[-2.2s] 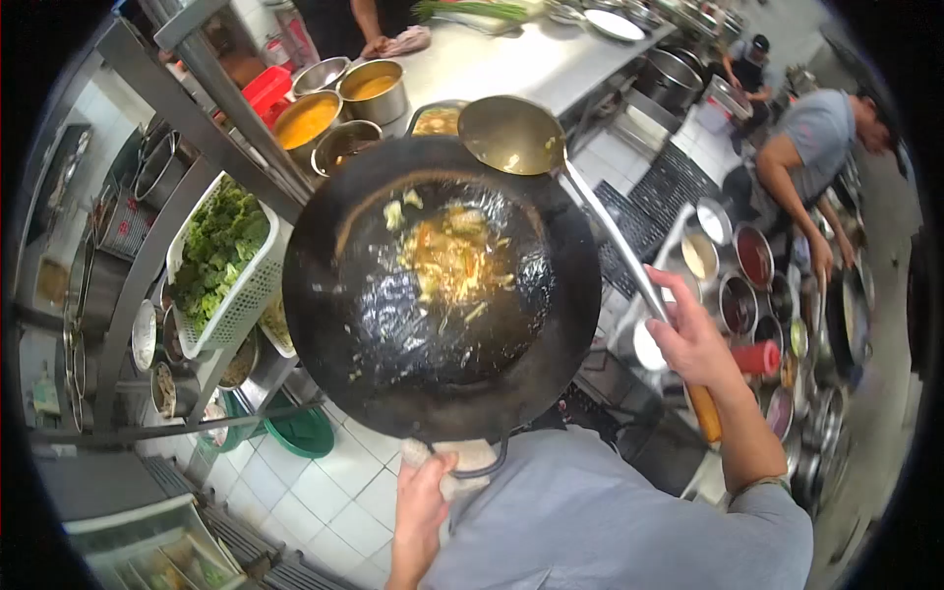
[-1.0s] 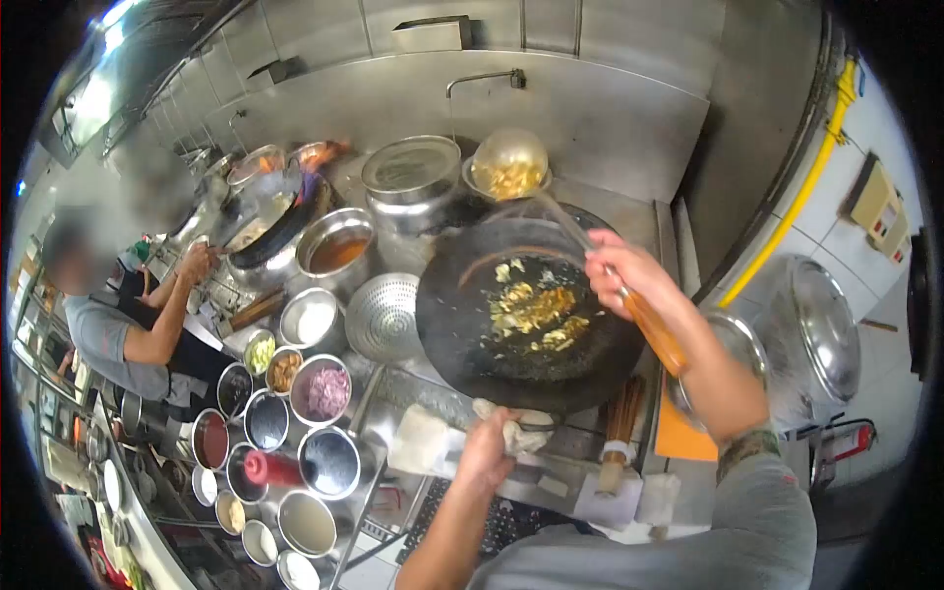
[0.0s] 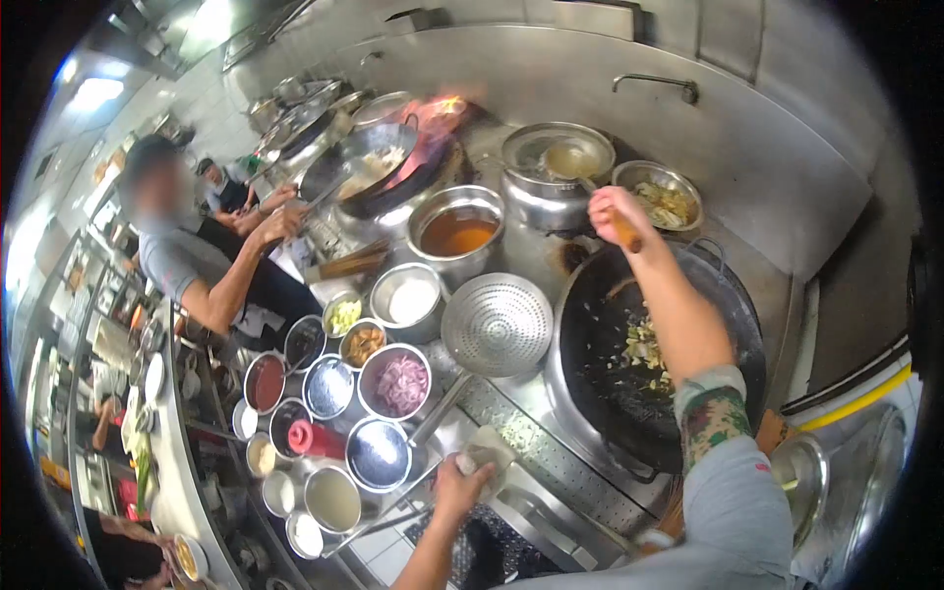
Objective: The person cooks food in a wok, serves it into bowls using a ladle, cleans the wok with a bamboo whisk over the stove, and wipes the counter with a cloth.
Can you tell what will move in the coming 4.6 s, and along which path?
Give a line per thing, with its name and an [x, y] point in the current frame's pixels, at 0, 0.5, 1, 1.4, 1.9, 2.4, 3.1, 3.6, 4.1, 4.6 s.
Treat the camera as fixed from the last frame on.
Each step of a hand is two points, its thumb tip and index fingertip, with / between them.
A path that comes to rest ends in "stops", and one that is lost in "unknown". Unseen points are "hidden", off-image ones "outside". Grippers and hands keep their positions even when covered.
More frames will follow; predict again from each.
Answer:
metal ladle with wooden handle: [594, 192] [726, 230] [727, 343] [728, 364] [599, 181] [592, 182] [698, 270] [782, 434] [788, 466] hidden
off-white cloth: [484, 459] [499, 431] [505, 432] [508, 435] [505, 449] [503, 451] [492, 460] [494, 452] stops
left hand: [489, 467]/[467, 456] [512, 452]/[494, 437] [509, 450]/[490, 437] [507, 450]/[489, 437] [507, 452]/[483, 439] [511, 450]/[483, 440] [490, 482]/[458, 444] [578, 505]/[582, 474] [654, 479]/[655, 448] [596, 494]/[588, 459]
right hand: [595, 188]/[605, 192] [746, 250]/[732, 243] [731, 404]/[730, 390] [700, 453]/[714, 424] [600, 219]/[606, 207] [594, 203]/[595, 204] [718, 297]/[723, 303] [758, 538]/[776, 497] [766, 552]/[777, 532] [673, 510]/[689, 486]

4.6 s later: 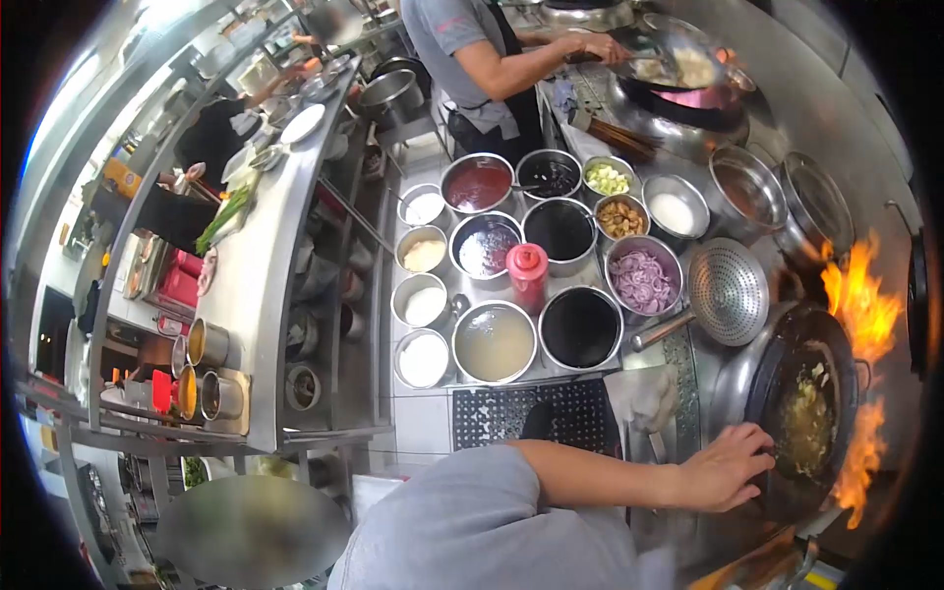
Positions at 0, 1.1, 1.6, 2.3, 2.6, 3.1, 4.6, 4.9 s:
black wok: [802, 413] [802, 413] [802, 413] [802, 413] [802, 413] [802, 413] [802, 425] [813, 391]
off-white cloth: [652, 398] [652, 398] [652, 398] [656, 395] [649, 398] [654, 409] [732, 467] [756, 413]
bamboo whisk: hidden [826, 414] [796, 443] [795, 434] [798, 436] [833, 464] [812, 541] [775, 585]
left hand: [749, 496]/[769, 464] [657, 444]/[672, 420] [664, 413]/[663, 380] [668, 387]/[655, 361] [659, 392]/[648, 362] [663, 396]/[663, 398] [727, 477]/[749, 466] [778, 398]/[777, 409]
right hand: [724, 548]/[738, 538] [828, 454]/[837, 436] [803, 496]/[819, 467] [807, 475]/[820, 447] [799, 488]/[809, 467] [828, 500]/[834, 490] outside/[796, 584] outside

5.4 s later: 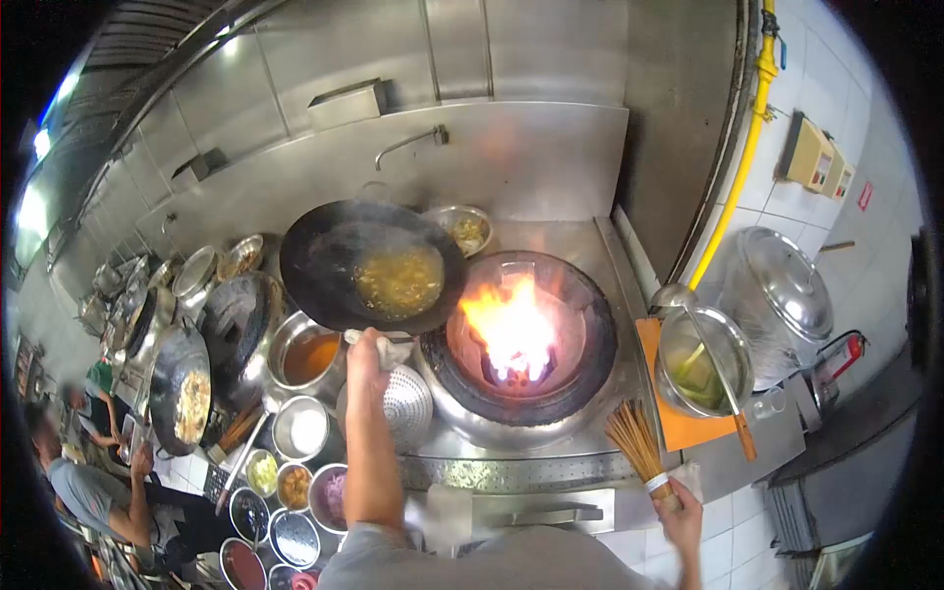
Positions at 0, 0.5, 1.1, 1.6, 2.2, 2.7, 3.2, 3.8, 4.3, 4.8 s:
black wok: [372, 268] [350, 205] [392, 219] [522, 361] [518, 342] stops
metal ladle with wooden handle: [711, 361] [711, 361] [711, 361] [655, 327] [504, 288] [382, 259] [481, 240] [620, 303] [452, 246] [367, 265]
off-white cloth: [383, 348] [357, 251] [384, 260] [529, 453] [484, 465] [449, 507] stops
left hand: [376, 329]/[383, 326] [367, 241]/[346, 252] [383, 241]/[385, 242] [515, 442]/[511, 437] [491, 464]/[489, 458] [451, 507]/[430, 503] [466, 493]/[430, 479] [568, 471]/[553, 449] [397, 560]/[372, 545] outside/[306, 587]
right hand: [656, 506]/[669, 483] [652, 500]/[671, 478] [725, 452]/[742, 424] [667, 414]/[666, 397] [429, 284]/[426, 275] [376, 257]/[381, 258] [528, 242]/[500, 257] [677, 348]/[667, 324] [493, 306]/[490, 274] [373, 255]/[380, 255]

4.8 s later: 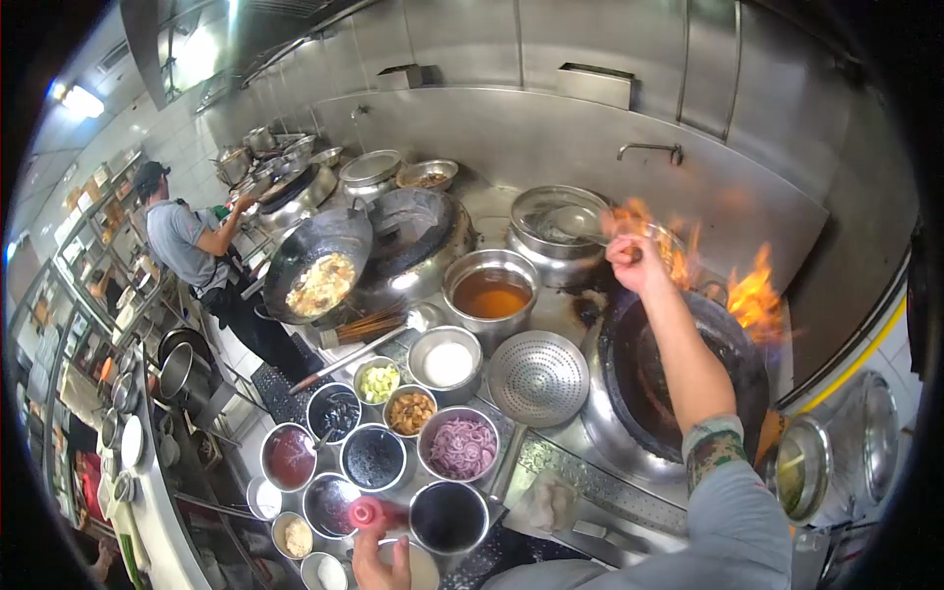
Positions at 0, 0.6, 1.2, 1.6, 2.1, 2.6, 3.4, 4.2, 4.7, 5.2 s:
metal ladle with wooden handle: [602, 240] [739, 309] [802, 412] [831, 465] [819, 469] stops
bamboo whisk: [724, 512] [724, 512] [724, 512] [724, 512] [729, 510] [694, 432] [688, 336] [677, 346] [683, 387] [663, 366]
left hand: [406, 542]/[388, 523] [559, 517]/[546, 493] [691, 530]/[692, 510] [716, 497]/[722, 474] [666, 532]/[667, 512] [567, 558]/[561, 538] [495, 559]/[482, 544] [495, 548]/[489, 534] [469, 556]/[460, 545] [507, 544]/[498, 531]
right hand: [625, 235]/[629, 238] [792, 331]/[762, 328] [795, 490]/[802, 457] [809, 539]/[822, 512] [710, 557]/[727, 541] [731, 450]/[731, 437] [715, 371]/[716, 358] [704, 381]/[707, 368] [718, 400]/[714, 387] [710, 395]/[704, 380]

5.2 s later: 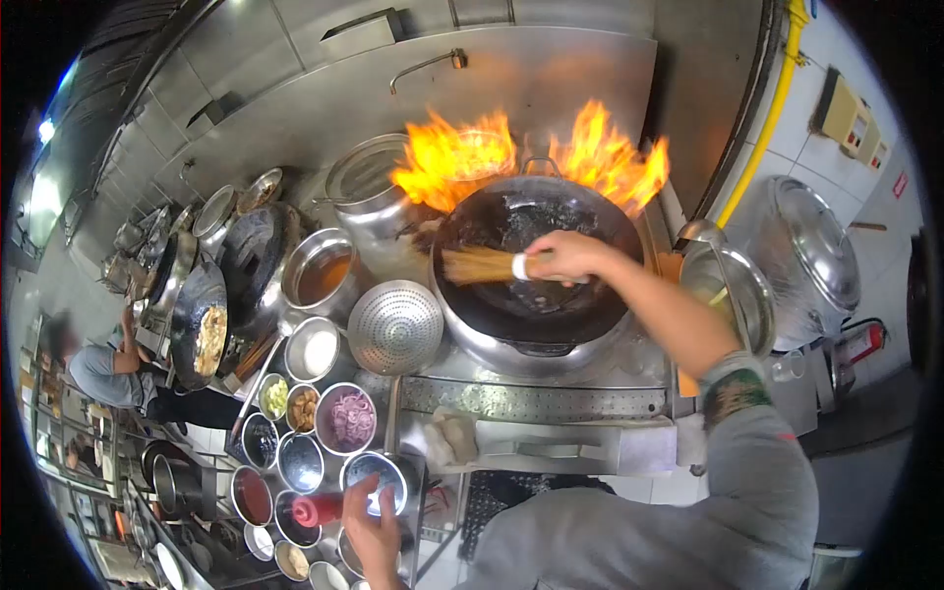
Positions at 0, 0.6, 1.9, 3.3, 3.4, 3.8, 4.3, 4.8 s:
black wok: [537, 264] [537, 264] [537, 264] [538, 259] [534, 251] [514, 194] [462, 172] [527, 282]
bamboo whisk: [490, 265] [572, 242] [614, 270] [688, 227] [706, 265] [643, 374] [642, 390] hidden
left hand: [385, 495]/[373, 486] [367, 497]/[361, 490] [353, 502]/[349, 498] [571, 352]/[549, 356] [564, 341]/[537, 348] [512, 280]/[481, 293] [455, 226]/[439, 233] [595, 359]/[578, 354]
right hand: [542, 275]/[537, 261] [601, 252]/[605, 245] [642, 270]/[642, 262] [738, 289]/[736, 263] [748, 334]/[747, 306] [667, 411]/[679, 395] [664, 405]/[677, 379] [543, 489]/[527, 469]

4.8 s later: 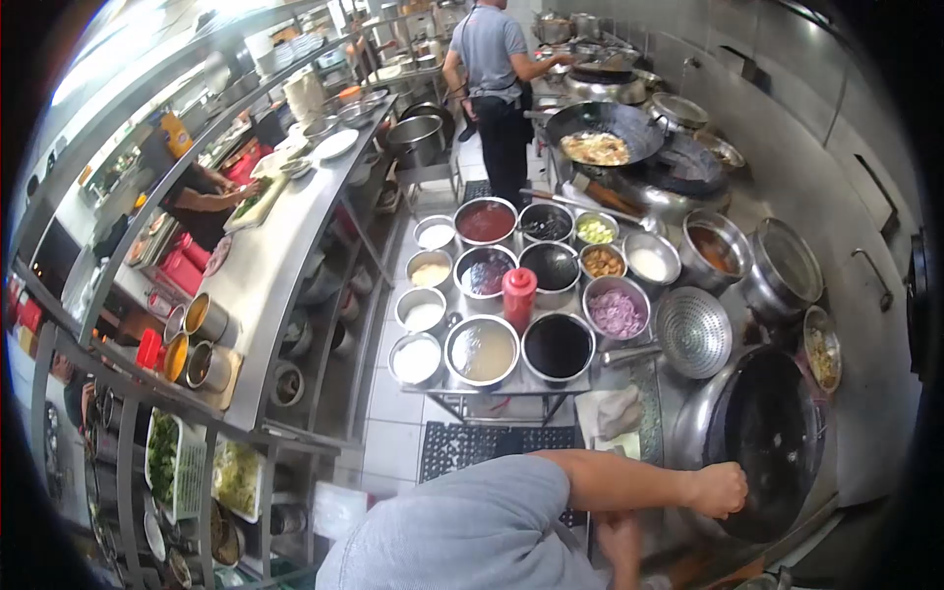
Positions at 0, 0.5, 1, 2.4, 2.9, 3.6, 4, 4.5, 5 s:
black wok: [767, 442] [747, 450] [747, 450] hidden hidden hidden hidden hidden hidden
pink cloth: [218, 255] [218, 255] [218, 255] [218, 255] [222, 264] [229, 278] [244, 331] [299, 254] [253, 313]
left hand: [722, 521]/[726, 505] [538, 434]/[543, 403] [67, 294]/[47, 299] unknown
right hand: [597, 510]/[613, 492] [532, 511]/[541, 495] [329, 436]/[335, 422] unknown

